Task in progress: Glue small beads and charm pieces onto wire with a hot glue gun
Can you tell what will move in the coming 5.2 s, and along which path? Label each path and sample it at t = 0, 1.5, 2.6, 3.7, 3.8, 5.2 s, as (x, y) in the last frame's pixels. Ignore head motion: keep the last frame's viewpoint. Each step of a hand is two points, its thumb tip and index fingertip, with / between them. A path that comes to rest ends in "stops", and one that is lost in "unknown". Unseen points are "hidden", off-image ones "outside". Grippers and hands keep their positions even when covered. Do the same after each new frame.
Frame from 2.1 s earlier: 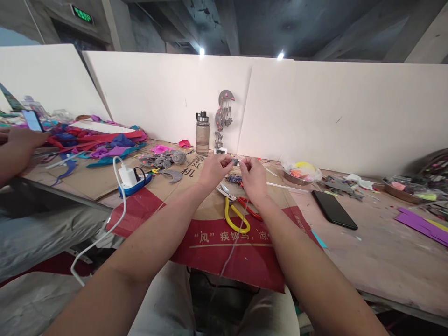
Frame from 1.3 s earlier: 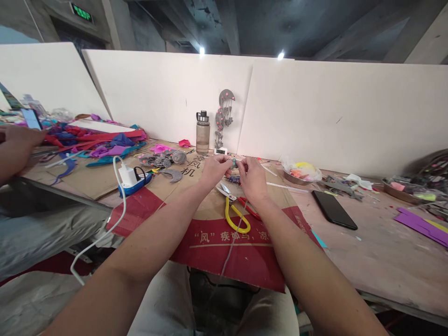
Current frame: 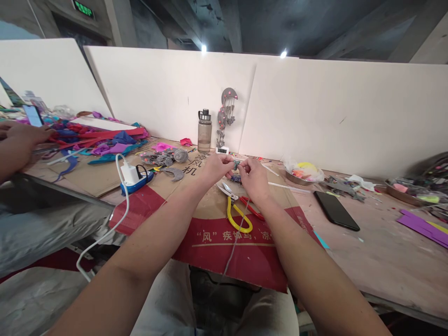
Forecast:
small teal ornament with gray cord: (236, 164) (237, 166) (219, 148) (217, 149) (218, 149) (221, 149)
blue hot glue gun: (236, 178) (236, 178) hidden (243, 154) (243, 155) (245, 172)
left hand: (237, 166)/(235, 166) (240, 169)/(236, 169) (221, 147)/(217, 151) (218, 150)/(215, 152) (219, 150)/(215, 152) (223, 148)/(220, 152)

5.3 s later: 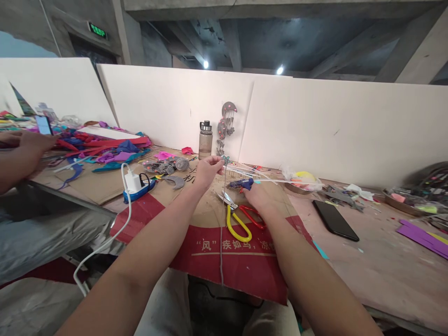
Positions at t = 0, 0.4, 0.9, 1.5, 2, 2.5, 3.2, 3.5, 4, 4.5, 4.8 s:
small teal ornament with gray cord: (225, 161) (233, 166) (237, 169) (236, 170) (239, 172) (236, 175) (221, 161) (224, 162) (219, 160) stops
blue hot glue gun: (243, 184) (239, 188) (239, 188) (239, 188) (239, 188) (239, 188) (239, 188) (240, 179) (243, 164) (239, 166) (237, 167)
left hand: (227, 160)/(224, 163) (233, 169)/(230, 167) (238, 172)/(234, 172) (236, 170)/(234, 174) (240, 174)/(237, 177) (236, 181)/(235, 181) (224, 161)/(220, 165) (226, 161)/(222, 165) (219, 159)/(215, 163) stops
right hand: (245, 188)/(251, 187) (234, 174)/(241, 171) (243, 171)/(241, 175) (241, 170)/(240, 177) (242, 171)/(242, 176) (239, 177)/(239, 178) (247, 181)/(250, 188) unknown

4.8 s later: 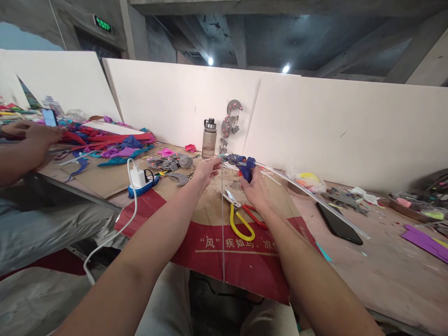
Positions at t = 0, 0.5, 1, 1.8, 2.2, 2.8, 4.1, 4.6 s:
small teal ornament with gray cord: (222, 158) (221, 158) (220, 157) (239, 168) (242, 167) (244, 170) (226, 159) (226, 160)
blue hot glue gun: (244, 165) (243, 166) (249, 166) (245, 184) (245, 184) (245, 184) (245, 184) (256, 168)
left hand: (224, 158)/(219, 161) (224, 158)/(219, 161) (223, 156)/(218, 161) (236, 167)/(236, 168) (240, 169)/(239, 171) (244, 172)/(242, 175) (228, 157)/(225, 162) (229, 160)/(224, 164)
right hand: (242, 177)/(244, 169) (241, 177)/(243, 168) (246, 176)/(246, 172) (240, 172)/(245, 170) (245, 170)/(246, 173) (246, 172)/(246, 175) (253, 174)/(251, 182) (251, 182)/(252, 181)

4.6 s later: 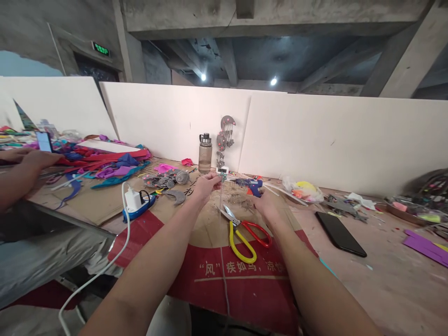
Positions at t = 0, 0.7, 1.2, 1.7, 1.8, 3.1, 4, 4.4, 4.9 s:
small teal ornament with gray cord: (223, 176) (218, 174) (219, 174) (220, 175) (220, 175) (235, 182) (239, 184) (239, 185) (242, 187)
blue hot glue gun: (252, 185) (244, 181) (242, 182) (240, 183) (240, 183) (242, 202) stops
left hand: (225, 177)/(220, 180) (219, 174)/(215, 177) (221, 175)/(216, 178) (223, 176)/(218, 179) (223, 175)/(217, 179) (235, 186)/(233, 183) (236, 185)/(234, 186) (237, 187)/(235, 188) (242, 192)/(241, 191)
right hand: (249, 197)/(249, 195) (242, 190)/(244, 183) (240, 191)/(244, 177) (239, 194)/(241, 186) (239, 193)/(241, 186) (239, 189)/(245, 187) (241, 188)/(241, 192) (241, 187)/(243, 194) (245, 190)/(245, 192)

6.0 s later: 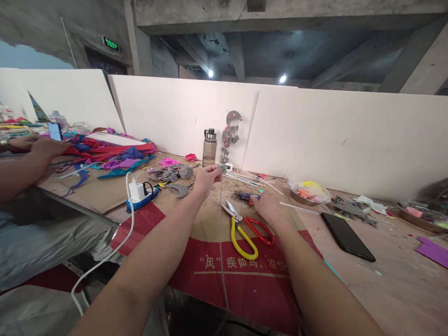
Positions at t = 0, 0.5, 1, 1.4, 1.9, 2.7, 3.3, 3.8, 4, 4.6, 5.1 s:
small teal ornament with gray cord: (222, 168) (223, 168) (221, 168) (220, 169) (222, 169) (223, 171) (224, 171) (233, 173) (236, 176) (244, 179) (245, 183)
blue hot glue gun: (246, 197) (251, 192) (251, 183) (252, 173) (243, 177) (241, 179) (244, 178) (248, 197) stops
left hand: (225, 168)/(220, 172) (225, 168)/(221, 172) (223, 168)/(217, 172) (223, 169)/(217, 173) (223, 170)/(219, 173) (226, 171)/(221, 175) (226, 172)/(221, 175) (234, 174)/(229, 177) (237, 178)/(232, 178) (247, 181)/(243, 183) (246, 189)/(247, 187)

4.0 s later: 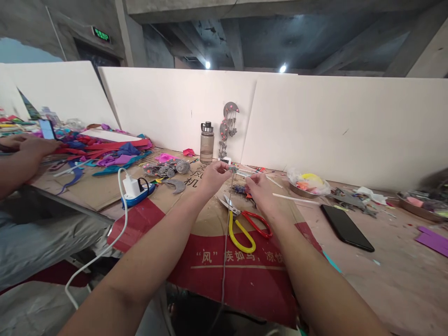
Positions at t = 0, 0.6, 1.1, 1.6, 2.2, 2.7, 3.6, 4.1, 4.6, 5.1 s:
small teal ornament with gray cord: (233, 169) (241, 172) (242, 176) (240, 177) (240, 174) (241, 174) (229, 172) (222, 162) stops
blue hot glue gun: (242, 190) (242, 190) (242, 190) (242, 190) (242, 190) (242, 190) (242, 190) (245, 191) (253, 172) (243, 169)
left hand: (234, 171)/(229, 172) (244, 174)/(240, 176) (243, 182)/(244, 181) (239, 183)/(239, 183) (238, 178)/(237, 179) (241, 179)/(239, 182) (230, 174)/(227, 177) (224, 164)/(220, 168) (222, 163)/(216, 168) (220, 164)/(215, 168)
right hand: (245, 178)/(251, 179) (245, 175)/(247, 177) (246, 176)/(247, 176) (245, 180)/(246, 176) (241, 179)/(242, 183) (244, 178)/(245, 181) (237, 185)/(233, 186) (248, 197)/(254, 200) (249, 182)/(249, 179) (240, 180)/(245, 174)

